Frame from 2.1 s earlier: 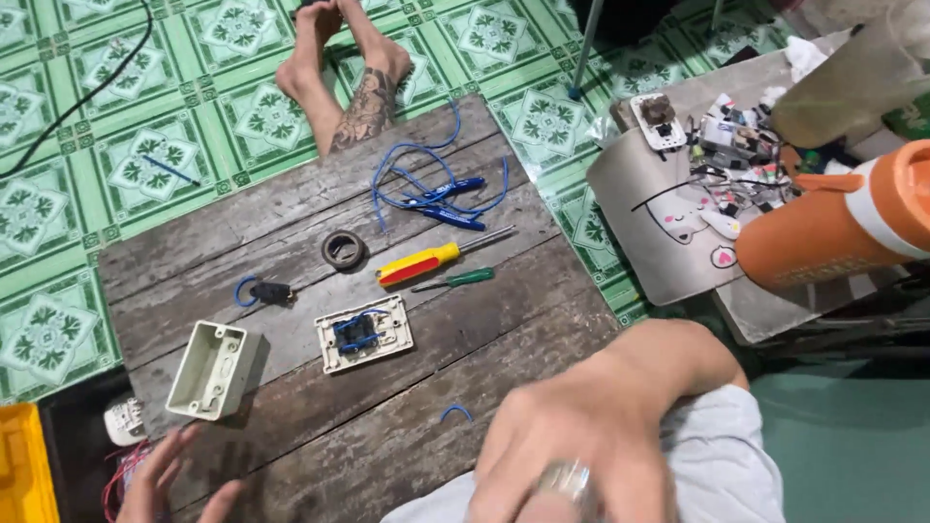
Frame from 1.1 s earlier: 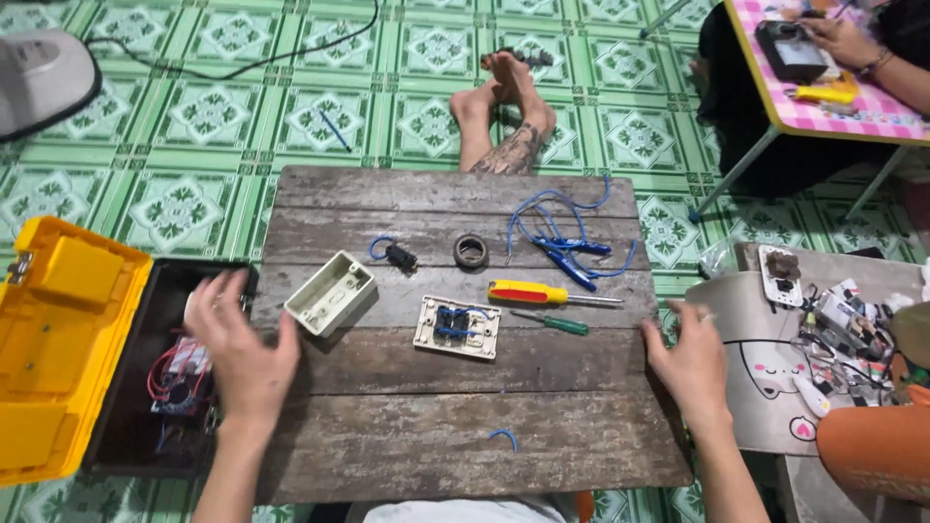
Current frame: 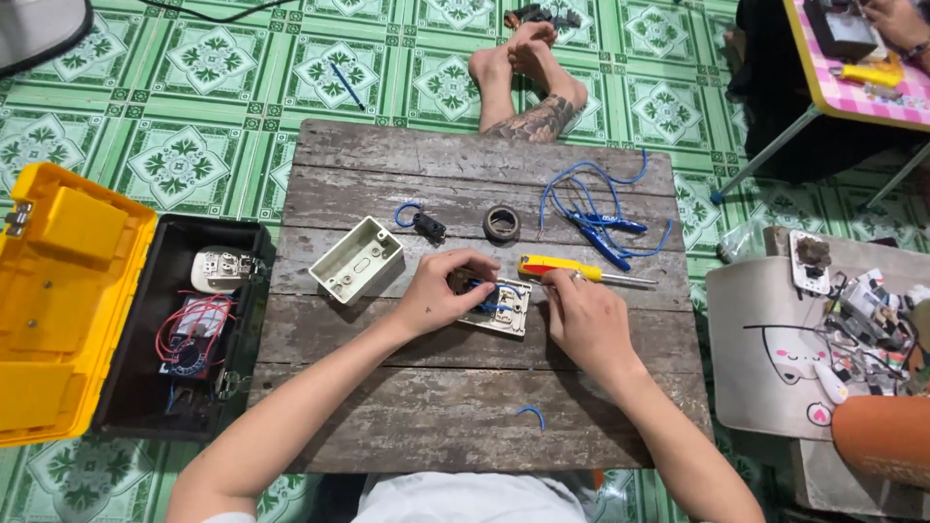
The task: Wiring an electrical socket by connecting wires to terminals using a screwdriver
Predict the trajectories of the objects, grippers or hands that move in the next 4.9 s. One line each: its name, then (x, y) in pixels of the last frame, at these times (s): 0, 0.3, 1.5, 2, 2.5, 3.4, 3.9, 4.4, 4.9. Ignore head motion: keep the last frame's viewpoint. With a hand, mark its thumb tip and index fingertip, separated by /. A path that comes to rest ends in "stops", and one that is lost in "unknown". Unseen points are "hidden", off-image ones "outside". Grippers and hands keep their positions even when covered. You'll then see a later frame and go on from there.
right hand: (552, 291)/(550, 285) (530, 296)/(527, 291) (526, 299)/(518, 289) stops

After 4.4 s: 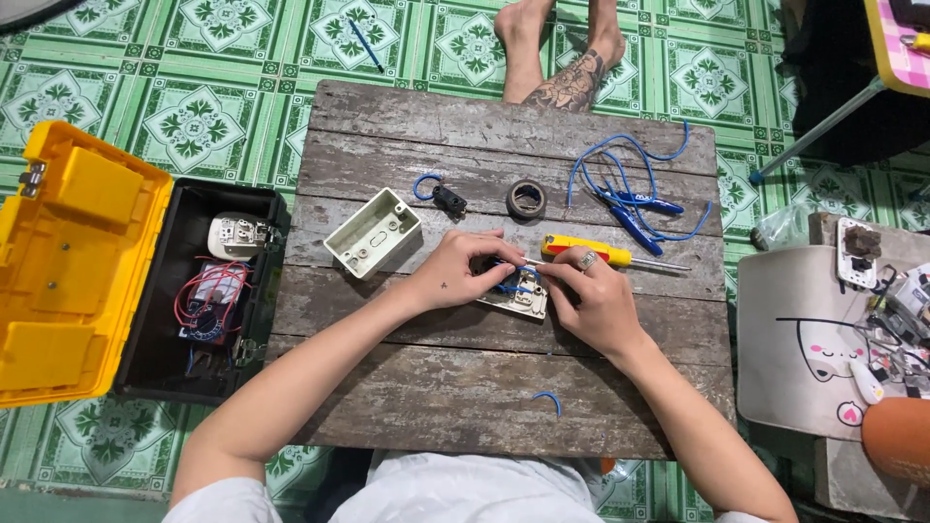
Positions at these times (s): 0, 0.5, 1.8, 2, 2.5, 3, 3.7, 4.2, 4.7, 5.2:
small green screwdriver: hidden hidden hidden hidden hidden hidden (603, 267) (590, 269) (585, 263) (581, 265)
left hand: (513, 266)/(526, 264) (511, 265)/(522, 264) (520, 324)/(524, 259) (524, 314)/(526, 259) (531, 310)/(524, 261) (528, 310)/(519, 265) (531, 300)/(495, 285) (533, 302)/(501, 289) (528, 297)/(503, 279) (529, 304)/(508, 284)
right hand: (551, 277)/(543, 272) (547, 279)/(542, 273) (552, 276)/(547, 271) (555, 275)/(550, 268) (567, 267)/(560, 259) (560, 268)/(556, 259) (588, 273)/(629, 237) (582, 275)/(602, 249) (593, 267)/(604, 240) (597, 268)/(602, 245)

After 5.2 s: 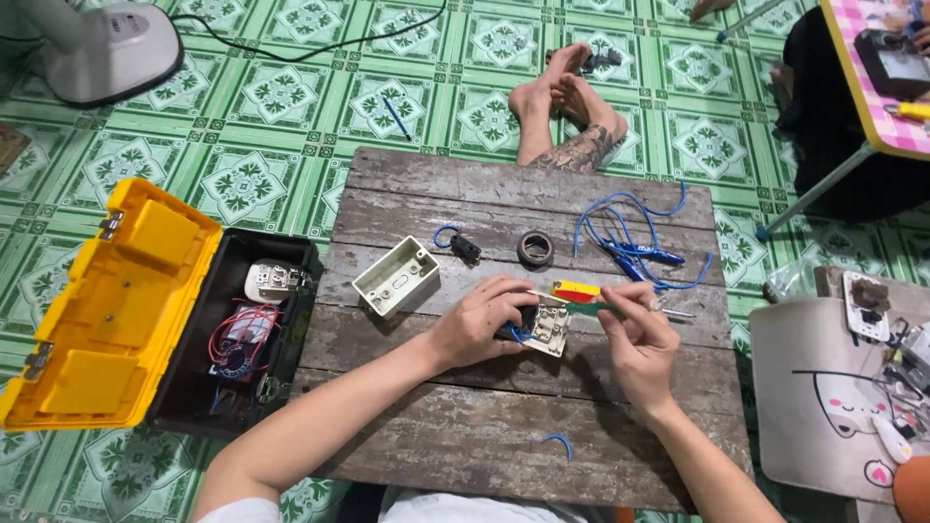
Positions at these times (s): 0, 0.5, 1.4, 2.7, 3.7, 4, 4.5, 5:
left hand: (538, 343)/(519, 324) (535, 339)/(517, 318) (534, 335)/(514, 316) (535, 337)/(516, 317) (533, 334)/(511, 314) (533, 337)/(511, 316) (534, 337)/(516, 313) (533, 350)/(530, 299)
right hand: (602, 312)/(606, 289) (605, 306)/(612, 287) (596, 317)/(612, 302) (610, 307)/(622, 292) (597, 308)/(609, 291) (596, 308)/(604, 294) (602, 298)/(614, 265) (588, 297)/(591, 282)

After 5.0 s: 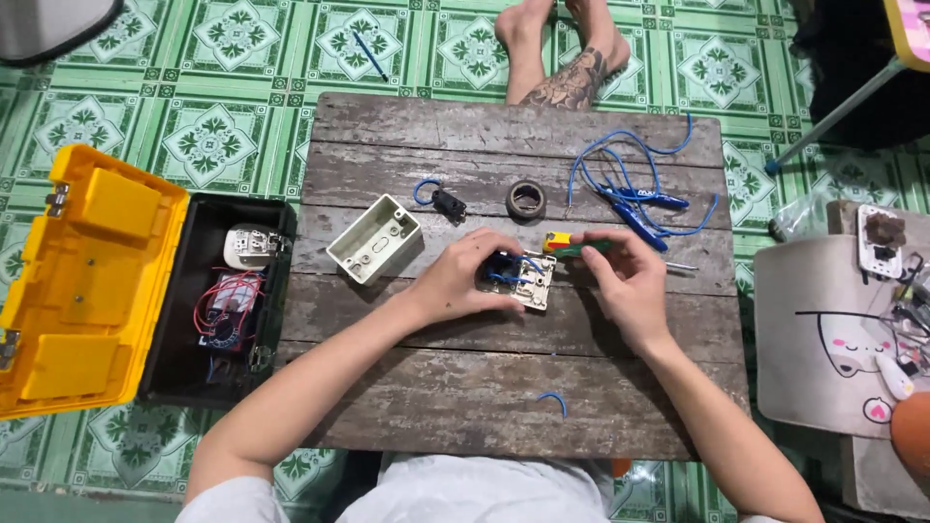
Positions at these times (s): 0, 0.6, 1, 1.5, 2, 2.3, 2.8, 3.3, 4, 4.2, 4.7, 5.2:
white socket plate with blue wires: (517, 278) (514, 284) (514, 283) (515, 281) (517, 288) (515, 289) stops
left hand: (526, 309)/(520, 254) (508, 260)/(513, 258) (503, 257)/(508, 253) (492, 271)/(498, 263) (493, 283)/(497, 274) (494, 283)/(500, 273) (496, 276)/(503, 270) (504, 274)/(510, 267) stops
right hand: (584, 248)/(587, 232) (552, 283)/(543, 268) (556, 279)/(550, 269) (554, 287)/(548, 280) (555, 285)/(543, 281) (551, 286)/(540, 279) (550, 287)/(540, 280) (550, 291)/(532, 278) (547, 287)/(534, 279) (549, 286)/(533, 274) (543, 286)/(534, 276) (536, 288)/(533, 279)

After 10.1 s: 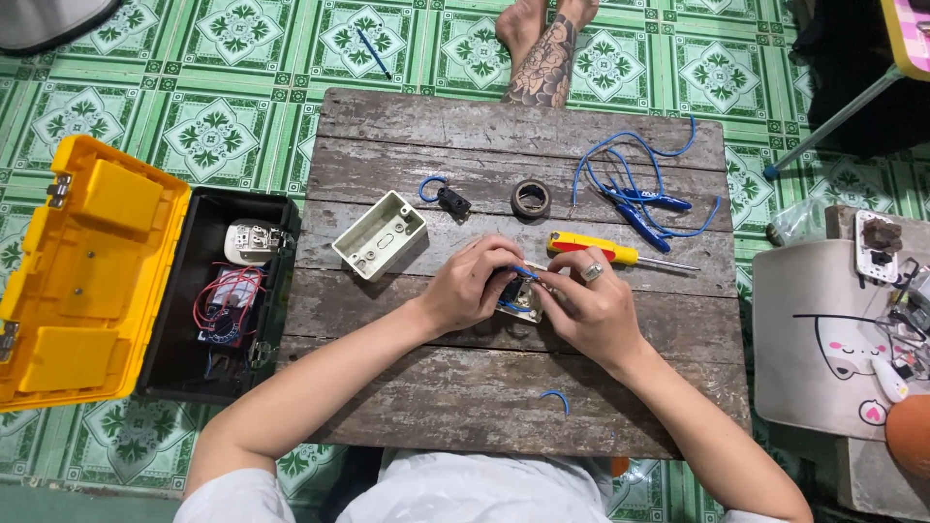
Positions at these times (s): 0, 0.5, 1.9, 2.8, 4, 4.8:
white socket plate with blue wires: (516, 293) (518, 294) (504, 305) (502, 306) (502, 308) (504, 296)
left hand: (515, 270)/(522, 264) (510, 262)/(515, 261) (502, 247)/(513, 245) (503, 246)/(512, 243) (501, 248)/(510, 245) (488, 242)/(488, 241)
right hand: (537, 283)/(539, 279) (544, 277)/(540, 276) (562, 311)/(581, 294) (554, 308)/(553, 291) (557, 315)/(560, 276) (556, 293)/(556, 260)

